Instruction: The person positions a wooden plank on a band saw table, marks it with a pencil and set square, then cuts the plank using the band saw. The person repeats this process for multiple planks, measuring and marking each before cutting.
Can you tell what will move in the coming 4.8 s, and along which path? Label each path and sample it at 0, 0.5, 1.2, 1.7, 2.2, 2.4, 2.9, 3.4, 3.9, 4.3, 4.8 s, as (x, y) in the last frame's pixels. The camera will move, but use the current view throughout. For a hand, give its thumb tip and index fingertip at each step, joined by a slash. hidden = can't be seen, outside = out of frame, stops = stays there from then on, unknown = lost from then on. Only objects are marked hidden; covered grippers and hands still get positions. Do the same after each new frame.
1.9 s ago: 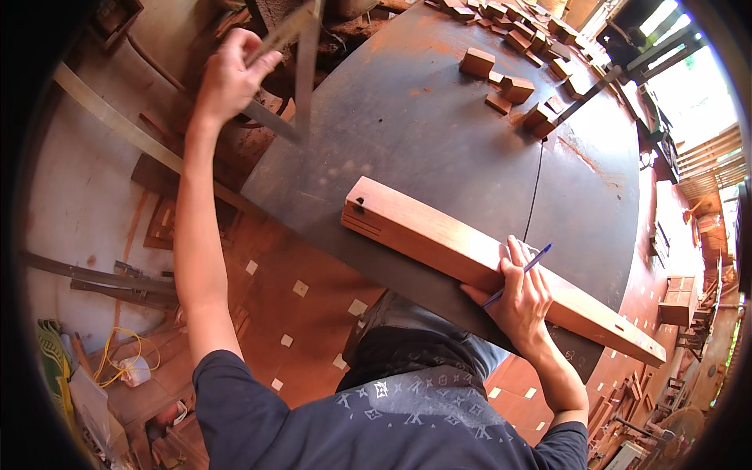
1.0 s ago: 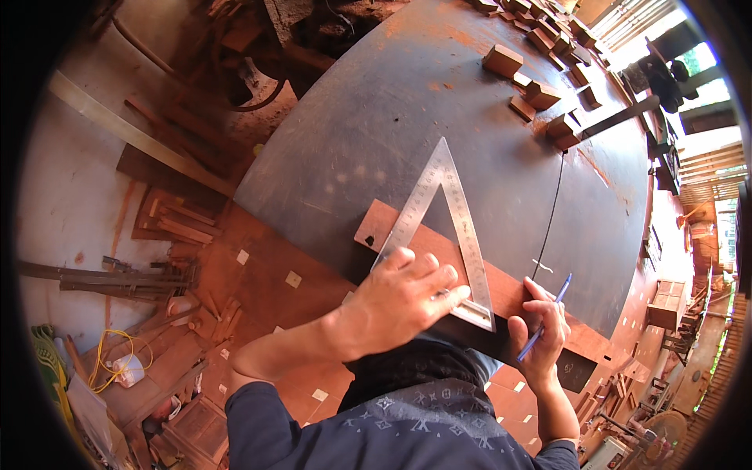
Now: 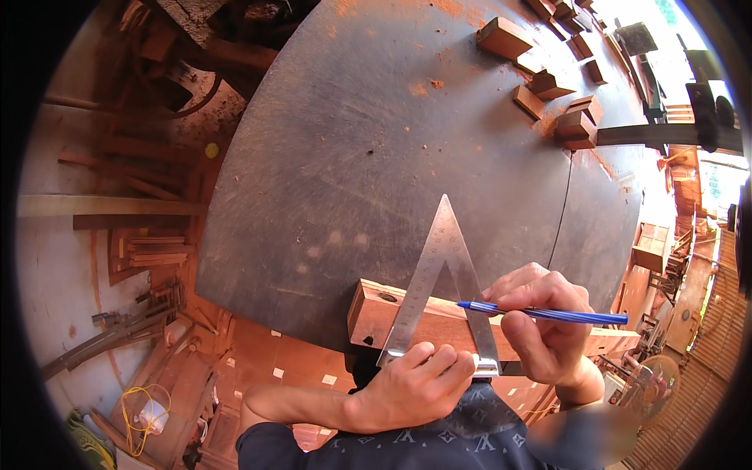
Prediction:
long wooden plank: (498, 335) (498, 335) (498, 335) (498, 335) (498, 335) (498, 335) (498, 335) (494, 300) (521, 310) (526, 312) (520, 297)
metal triangular set square: (443, 303) (442, 302) (431, 295) (430, 306) (428, 306) (428, 295) (432, 296) (466, 323) (463, 313) (476, 308) (461, 282)
blue pen: (543, 314) (533, 299) (463, 271) (436, 254) (420, 270) (408, 285) (430, 291) (550, 318) (555, 306) (553, 308) (562, 293)
left hand: (458, 378)/(450, 370) (453, 382)/(453, 369) (454, 377)/(460, 359) (450, 373)/(463, 354) (454, 365)/(453, 356) (454, 361)/(465, 344) (452, 356)/(450, 350) (476, 393)/(484, 381) (476, 382)/(485, 368) (484, 381)/(495, 367) (474, 349)/(478, 339)
right hand: (495, 313)/(501, 304) (485, 303)/(488, 293) (416, 300)/(420, 289) (406, 296)/(409, 286) (392, 315)/(397, 304) (385, 329)/(391, 316) (402, 324)/(403, 314) (517, 329)/(536, 301) (512, 339)/(536, 285) (512, 339)/(534, 285) (523, 323)/(546, 282)

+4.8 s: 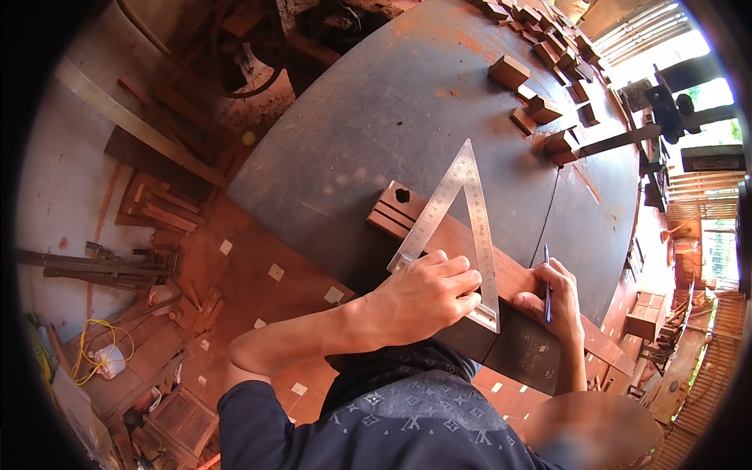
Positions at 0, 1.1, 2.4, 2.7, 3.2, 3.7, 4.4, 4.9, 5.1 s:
long wooden plank: (508, 276) (501, 307) (508, 281) stops
metal triangular set square: (455, 237) (448, 233) (444, 218) (439, 238) (442, 234) (444, 232) (351, 96) (354, 84) (355, 79)
blue pen: (548, 283) (549, 296) (505, 194) (426, 166) (417, 147) (414, 147) (535, 80) (392, 144) (382, 125)
left hand: (462, 306)/(465, 298) (460, 312)/(466, 296) (450, 297)/(463, 283) (451, 290)/(467, 280) (447, 289)/(467, 280) (447, 288)/(465, 279) (385, 152)/(397, 118) (392, 106)/(383, 101) (387, 116)/(384, 103)
right hand: (510, 305)/(533, 277) (507, 324)/(531, 293) (461, 206)/(457, 201) (400, 201)/(410, 195) (402, 181)/(412, 182) (401, 186)/(408, 183) (475, 87)/(476, 83) (415, 134)/(419, 138) (413, 121)/(415, 121)

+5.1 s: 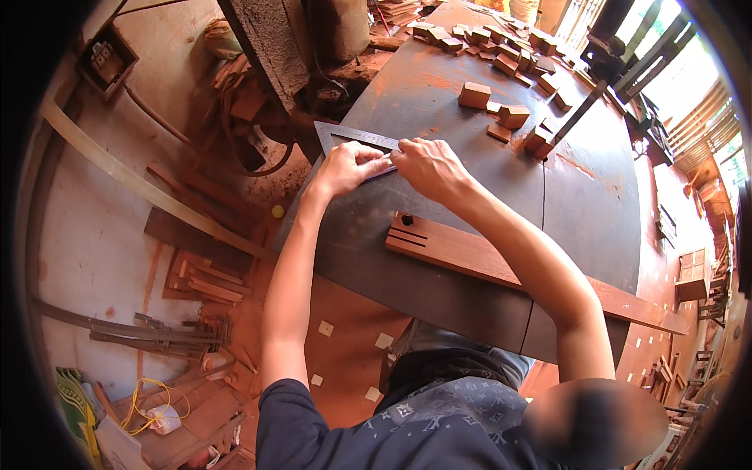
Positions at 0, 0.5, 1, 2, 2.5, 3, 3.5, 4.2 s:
long wooden plank: (505, 266) (505, 266) (543, 277) (602, 213) (604, 209) (605, 204) stops
metal triangular set square: (353, 141) (363, 154) stops
left hand: (385, 164)/(380, 155) (379, 223)/(375, 195) (377, 242)/(376, 239) (513, 173)/(511, 169) (511, 169)/(510, 164) (513, 165)/(513, 161) stops
right hand: (406, 163)/(408, 162) (616, 263)/(625, 254) (626, 302)/(625, 316) (658, 240)/(650, 235) stops

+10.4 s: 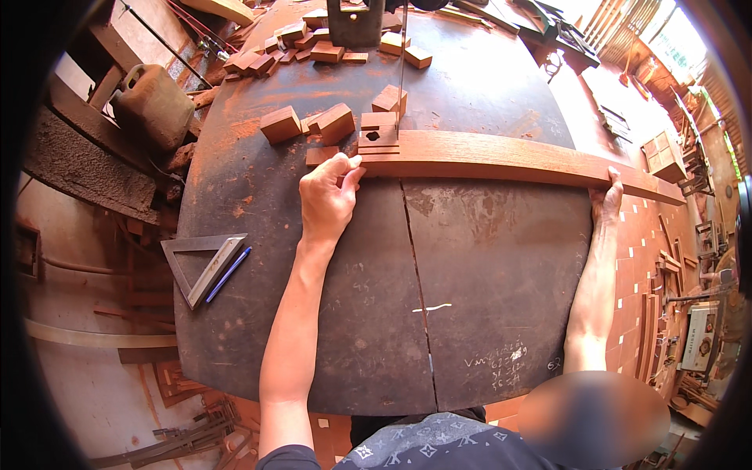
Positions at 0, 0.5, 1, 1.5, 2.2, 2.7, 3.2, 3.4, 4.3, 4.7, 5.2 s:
long wooden plank: (515, 160) (514, 160) (516, 162) (513, 161) (516, 159) (514, 158) (513, 156) (518, 157) (513, 155) (515, 154) (533, 155)
left hand: (357, 166)/(355, 168) (359, 167)/(352, 174) (359, 171)/(350, 176) (359, 168)/(351, 173) (359, 164)/(350, 171) (358, 163)/(352, 171) (357, 162)/(352, 169) (359, 160)/(355, 166) (361, 161)/(353, 164) (357, 161)/(355, 160) (381, 163)/(371, 170)

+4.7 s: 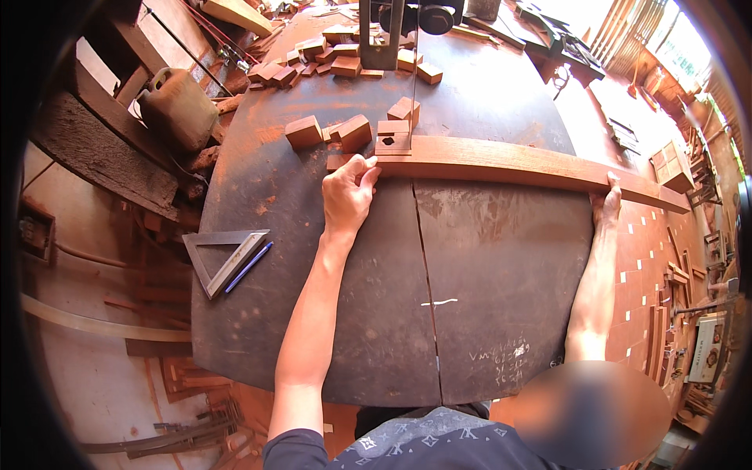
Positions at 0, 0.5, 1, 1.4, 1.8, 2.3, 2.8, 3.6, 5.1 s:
long wooden plank: (524, 164) (541, 165) (540, 161) (537, 162) (536, 162) (539, 162) (537, 162) (540, 169) (546, 233)
left hand: (377, 166)/(375, 166) (399, 169)/(390, 175) (396, 163)/(395, 164) (396, 164)/(394, 164) (397, 163)/(393, 168) (396, 162)/(395, 162) (396, 159)/(394, 159) (409, 185)/(395, 178) (448, 347)/(438, 329)
right hand: (613, 173)/(610, 170) (619, 165)/(614, 164) (620, 165)/(616, 162) (619, 164)/(614, 159) (620, 166)/(615, 162) (620, 167)/(615, 163) (620, 168)/(615, 165) (614, 165)/(610, 163) (549, 182)/(587, 183)

